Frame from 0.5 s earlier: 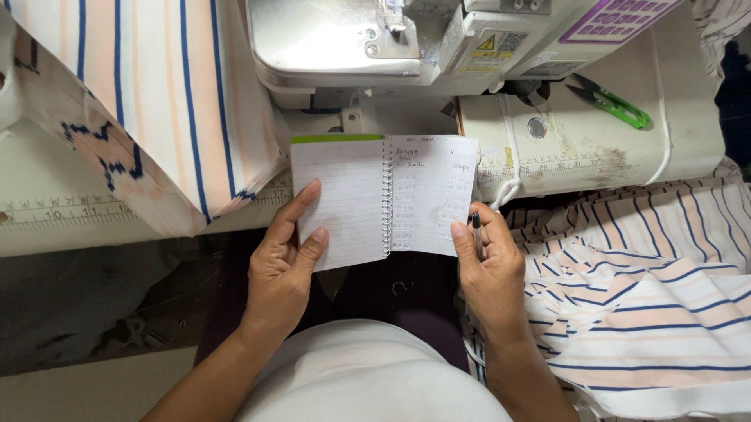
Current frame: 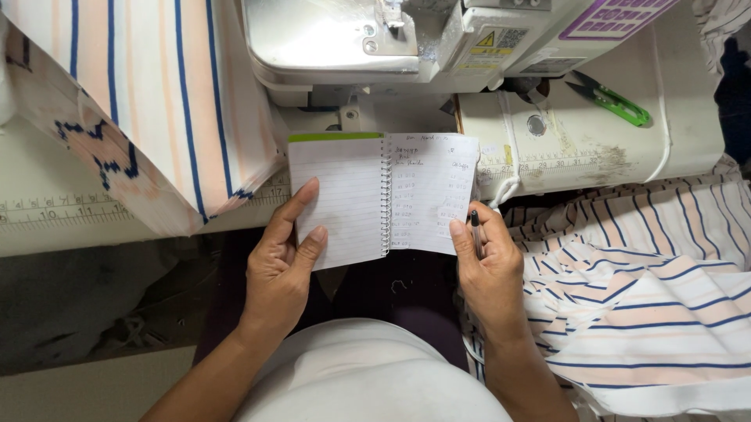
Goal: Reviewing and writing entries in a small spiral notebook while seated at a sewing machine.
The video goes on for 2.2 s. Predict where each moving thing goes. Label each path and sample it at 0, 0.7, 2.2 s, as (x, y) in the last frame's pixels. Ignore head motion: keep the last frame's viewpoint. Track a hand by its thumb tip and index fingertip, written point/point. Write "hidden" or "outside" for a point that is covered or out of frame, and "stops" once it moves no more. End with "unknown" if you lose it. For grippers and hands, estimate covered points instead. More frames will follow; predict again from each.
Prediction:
right hand: (455, 226)/(458, 213) (456, 225)/(455, 214) (450, 224)/(475, 202)

